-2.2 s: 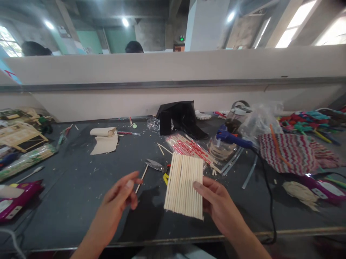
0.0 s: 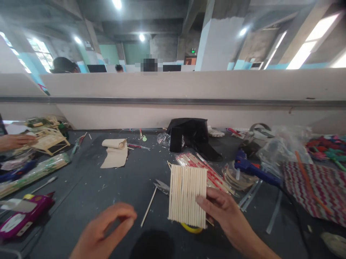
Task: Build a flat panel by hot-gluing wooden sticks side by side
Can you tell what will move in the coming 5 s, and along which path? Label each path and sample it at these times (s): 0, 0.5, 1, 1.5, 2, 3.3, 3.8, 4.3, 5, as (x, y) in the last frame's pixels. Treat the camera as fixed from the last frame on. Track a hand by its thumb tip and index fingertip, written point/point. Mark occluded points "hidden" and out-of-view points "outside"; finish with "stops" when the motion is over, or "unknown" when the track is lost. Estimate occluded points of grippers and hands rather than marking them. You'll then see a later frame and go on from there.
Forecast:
wooden stick panel: (188, 196) (182, 205) (156, 173) (154, 173) (148, 173) (147, 171) (153, 176) (158, 181) (166, 193)
left hand: (134, 223)/(134, 223) (179, 191)/(184, 189) (152, 169)/(157, 166) (151, 170)/(155, 166) (149, 170)/(151, 166) (146, 169)/(146, 163) (154, 173)/(153, 166) (159, 177)/(160, 171) (169, 187)/(170, 186)
right hand: (196, 197)/(190, 199) (187, 200)/(184, 207) (183, 172)/(180, 174) (173, 170)/(170, 169) (181, 188)/(177, 186) (183, 233)/outside unknown

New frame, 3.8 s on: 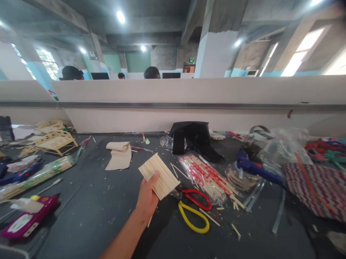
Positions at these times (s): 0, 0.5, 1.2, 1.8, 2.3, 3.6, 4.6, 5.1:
wooden stick panel: (159, 176) (164, 181) (173, 192) (173, 188) (176, 196) (164, 180) (167, 176) (167, 176)
left hand: (160, 174)/(159, 167) (165, 177)/(166, 172) (176, 187)/(177, 186) (172, 183)/(173, 179) (177, 192)/(178, 188) (156, 170)/(166, 167) (154, 169)/(165, 163) (157, 172)/(164, 167)

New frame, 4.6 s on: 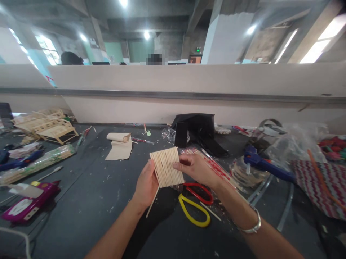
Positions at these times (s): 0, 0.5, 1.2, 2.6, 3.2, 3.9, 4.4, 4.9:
wooden stick panel: (167, 167) (167, 167) (167, 166) (167, 177) (165, 175) (120, 205) (131, 209) (138, 207)
long wooden stick: (152, 202) (152, 202) (152, 202) (152, 202) (152, 202) (151, 209) (165, 230) (199, 208)
left hand: (153, 160)/(165, 154) (157, 163)/(164, 158) (157, 165)/(155, 153) (168, 172)/(172, 162) (166, 169)/(170, 164) (124, 197)/(118, 184) (133, 199)/(119, 178) (131, 181)/(122, 164)

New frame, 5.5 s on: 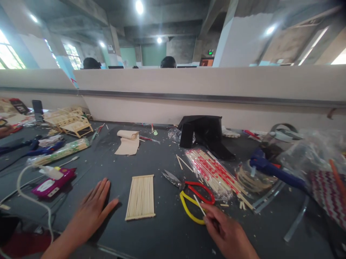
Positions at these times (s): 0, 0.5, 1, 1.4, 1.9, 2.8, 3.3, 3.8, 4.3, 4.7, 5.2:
wooden stick panel: (141, 197) (141, 197) (141, 197) (141, 197) (141, 197) (141, 197) (141, 197) (141, 197) (141, 196) (140, 196) (149, 196)
long wooden stick: (201, 207) (210, 210) stops
left hand: (114, 208)/(113, 189) (160, 218)/(165, 195) (222, 226)/(216, 201) (191, 176)/(195, 174) (211, 220)/(209, 200) (206, 219)/(213, 204) (197, 215)/(205, 205) (137, 228)/(142, 222) (139, 191)/(129, 176) (134, 191)/(126, 178) (134, 191)/(132, 182)
right hand: (207, 219)/(200, 207) (204, 160)/(196, 157) (185, 131)/(188, 130) (176, 134)/(177, 133) (176, 137)/(177, 136) (176, 136)/(177, 135) (177, 129)/(170, 132) (131, 257)/(136, 234) (182, 211)/(176, 203) (153, 197)/(152, 191) (157, 190)/(160, 195)

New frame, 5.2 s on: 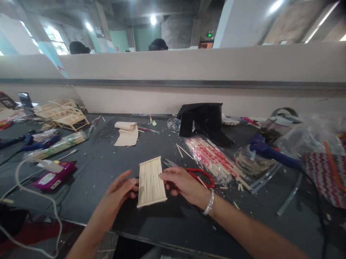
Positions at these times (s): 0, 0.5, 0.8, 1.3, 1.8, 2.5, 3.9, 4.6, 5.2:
wooden stick panel: (151, 183) (159, 156) (160, 156) (155, 154) (156, 155) (162, 161) (176, 176) (181, 179) (181, 179)
red and yellow handled scissors: (195, 175) (195, 175) (195, 175) (195, 175) (195, 175) hidden (190, 167) (194, 167) (194, 170)
long wooden stick: (214, 191) (214, 191) (213, 189) (213, 187) (235, 194) hidden (236, 193) stops
left hand: (136, 179)/(133, 171) (163, 153)/(165, 151) (162, 152)/(163, 150) (157, 150)/(157, 148) (158, 151)/(160, 148) (162, 154)/(165, 153) (174, 168)/(180, 165) (178, 172)/(185, 169) (173, 167)/(179, 164)
right hand: (159, 177)/(162, 181) (196, 169)/(193, 168) (192, 186)/(188, 173) (206, 184)/(208, 186) (225, 183)/(227, 185) unknown

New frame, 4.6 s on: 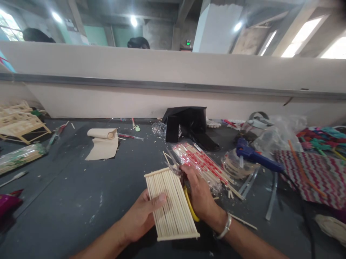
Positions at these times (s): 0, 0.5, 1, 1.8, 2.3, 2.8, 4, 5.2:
wooden stick panel: (171, 204) (171, 204) (166, 208) (161, 207) (147, 196) (132, 179) hidden (135, 180)
red and yellow handled scissors: (185, 183) (185, 186) (180, 186) (180, 190) (179, 185) (169, 199) stops
left hand: (167, 196)/(175, 189) (160, 190)/(167, 184) (163, 189)/(168, 184) (160, 188)/(163, 185) (142, 177)/(146, 176) (131, 165)/(134, 163) unknown
right hand: (185, 184)/(178, 168) (185, 183)/(177, 170) (182, 190)/(175, 173) (181, 192)/(173, 174) (183, 191)/(174, 175) (205, 194)/(202, 197) (251, 217)/(252, 223) (171, 165)/(175, 164)

